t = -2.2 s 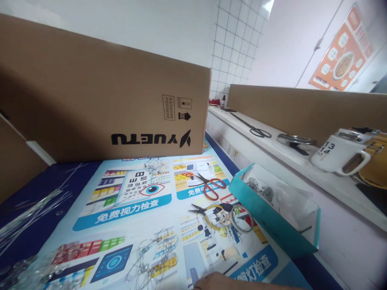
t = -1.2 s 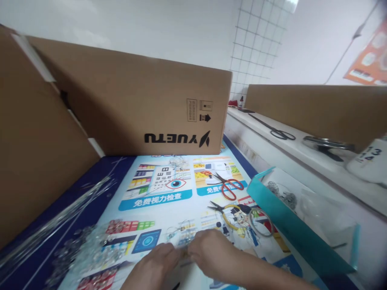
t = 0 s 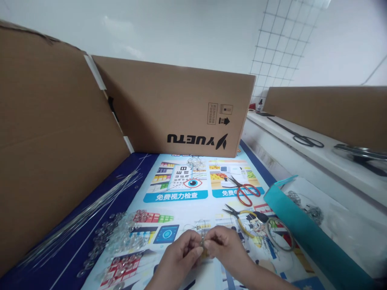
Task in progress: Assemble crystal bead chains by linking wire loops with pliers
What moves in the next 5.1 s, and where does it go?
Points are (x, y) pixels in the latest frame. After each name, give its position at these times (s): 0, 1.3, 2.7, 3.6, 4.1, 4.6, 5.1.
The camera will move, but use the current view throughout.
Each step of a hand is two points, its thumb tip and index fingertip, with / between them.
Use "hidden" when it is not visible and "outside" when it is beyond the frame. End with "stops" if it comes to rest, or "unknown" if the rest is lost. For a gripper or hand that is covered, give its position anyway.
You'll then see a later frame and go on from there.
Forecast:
yellow-handled pliers: (243, 217) (239, 205) (220, 237) (214, 246) (218, 254) (219, 249) (208, 257)
crystal bead and wire loop chain: (201, 248) (194, 241) (197, 241) (200, 243) (202, 240) stops
left hand: (204, 247)/(201, 250) (184, 221)/(184, 226) (186, 222)/(184, 233) (191, 230)/(190, 238) (193, 252)/(195, 257) (192, 243)/(198, 255) (191, 233)/(190, 242)
right hand: (206, 245)/(205, 247) (242, 212)/(237, 207) (223, 235)/(212, 226) (222, 241)/(210, 232) (220, 256)/(212, 251) (222, 254)/(214, 251) (216, 250)/(205, 241)

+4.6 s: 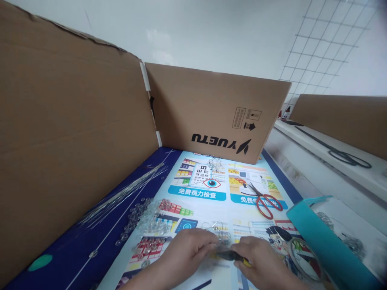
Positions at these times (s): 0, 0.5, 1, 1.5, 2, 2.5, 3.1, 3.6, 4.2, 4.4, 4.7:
yellow-handled pliers: (238, 257) (228, 261) (228, 263) (228, 262) (228, 262) (230, 268) (247, 232) (241, 225) hidden hidden hidden
left hand: (215, 243)/(219, 257) (213, 232)/(211, 241) (212, 236)/(212, 243) (212, 241)/(212, 247) (213, 239)/(212, 247) (207, 254)/(214, 257) (202, 223)/(207, 227) (204, 223)/(207, 222) (202, 221)/(203, 227) (199, 228)/(200, 232) (200, 229)/(204, 231)
right hand: (240, 262)/(233, 257) (236, 256)/(225, 244) (236, 258)/(225, 245) (235, 258)/(224, 245) (235, 258)/(225, 244) (235, 275)/(228, 266) (245, 240)/(243, 232) (236, 229)/(232, 224) (218, 217)/(214, 216) (225, 212)/(223, 214) (229, 214)/(228, 220)

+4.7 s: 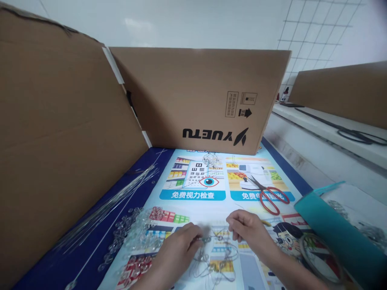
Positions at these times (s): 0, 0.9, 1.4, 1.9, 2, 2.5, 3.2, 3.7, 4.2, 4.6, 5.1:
crystal bead and wire loop chain: (215, 256) (220, 261) (219, 262) (220, 261) (220, 262) (221, 262) (219, 263) stops
left hand: (197, 240)/(202, 242) (205, 242)/(206, 247) (206, 242)/(205, 245) (207, 241)/(204, 246) (207, 241)/(204, 246) (207, 241)/(204, 244) (206, 242)/(204, 246) (205, 240)/(205, 246) (204, 242)/(205, 245) (203, 242)/(204, 245) (201, 244)/(205, 247)
right hand: (229, 219)/(229, 226) (222, 235)/(220, 238) (222, 236)/(219, 237) (227, 228)/(225, 230) (227, 228)/(225, 230) (227, 231)/(225, 232) (226, 233)/(224, 235) (223, 241)/(217, 242) (224, 242)/(216, 246) (221, 244)/(217, 247) (221, 243)/(218, 244)

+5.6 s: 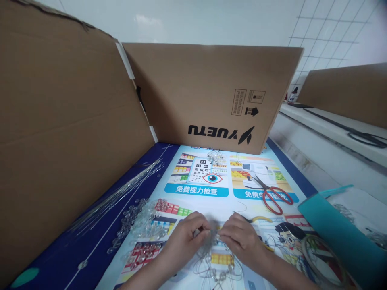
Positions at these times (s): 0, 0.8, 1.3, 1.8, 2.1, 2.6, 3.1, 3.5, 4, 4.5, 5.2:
yellow-handled pliers: (256, 221) (251, 226) (250, 224) (243, 237) (238, 237) (237, 239) (238, 240) (238, 242) (237, 242) (246, 237) (243, 245)
left hand: (205, 232)/(209, 236) (212, 232)/(216, 231) (209, 228)/(214, 229) (208, 227)/(215, 226) (210, 227)/(216, 228) (210, 229)/(216, 232) (213, 232)/(221, 237) (214, 235)/(221, 242) (214, 235)/(221, 242) (213, 232)/(220, 234) (214, 233)/(221, 237)
right hand: (222, 237)/(218, 237) (255, 242)/(246, 216) (263, 239)/(251, 228) (244, 247)/(243, 238) (238, 245)/(236, 238) (235, 247)/(234, 239) (235, 248)/(237, 242) (236, 250)/(237, 244) (235, 249)/(238, 245) (246, 245)/(249, 240) (245, 251)/(246, 247)

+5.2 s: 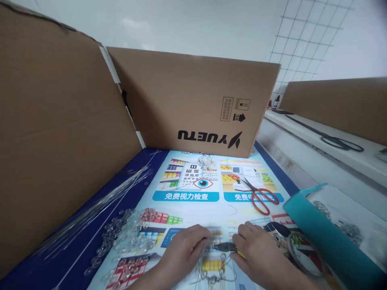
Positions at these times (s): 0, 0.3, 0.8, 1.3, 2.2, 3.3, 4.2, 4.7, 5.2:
yellow-handled pliers: (234, 247) (232, 248) (230, 249) (229, 251) (234, 248) (232, 250) (233, 251) (237, 234) (237, 231)
left hand: (205, 238)/(212, 242) (208, 244)/(217, 245) (204, 238)/(206, 243) (203, 241)/(207, 248) (206, 241)/(207, 246) (205, 243)/(206, 248) (204, 245)/(206, 251) (204, 237)/(207, 239) (201, 229)/(205, 234)
right hand: (235, 253)/(237, 249) (233, 252)/(235, 250) (232, 252)/(234, 251) (231, 255)/(233, 253) (236, 254)/(237, 249) (231, 255)/(234, 253) (231, 257)/(235, 254) (235, 239)/(236, 235) (235, 239)/(231, 226)

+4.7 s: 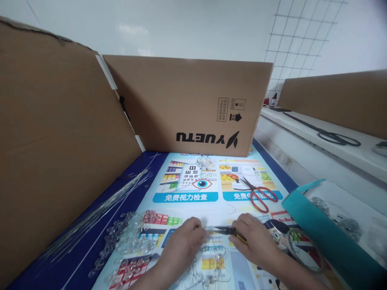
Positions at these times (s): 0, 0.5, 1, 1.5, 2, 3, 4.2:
left hand: (202, 236)/(206, 238) (199, 229)/(203, 233) (201, 288)/(208, 248) outside/(206, 245) outside/(205, 243) (207, 286)/(219, 268) outside/(219, 285)
right hand: (233, 238)/(234, 233) (233, 238)/(229, 224) (227, 256)/(220, 247) (226, 264)/(224, 257) (227, 262)/(222, 254) (229, 266)/(226, 256) (228, 249)/(221, 251)

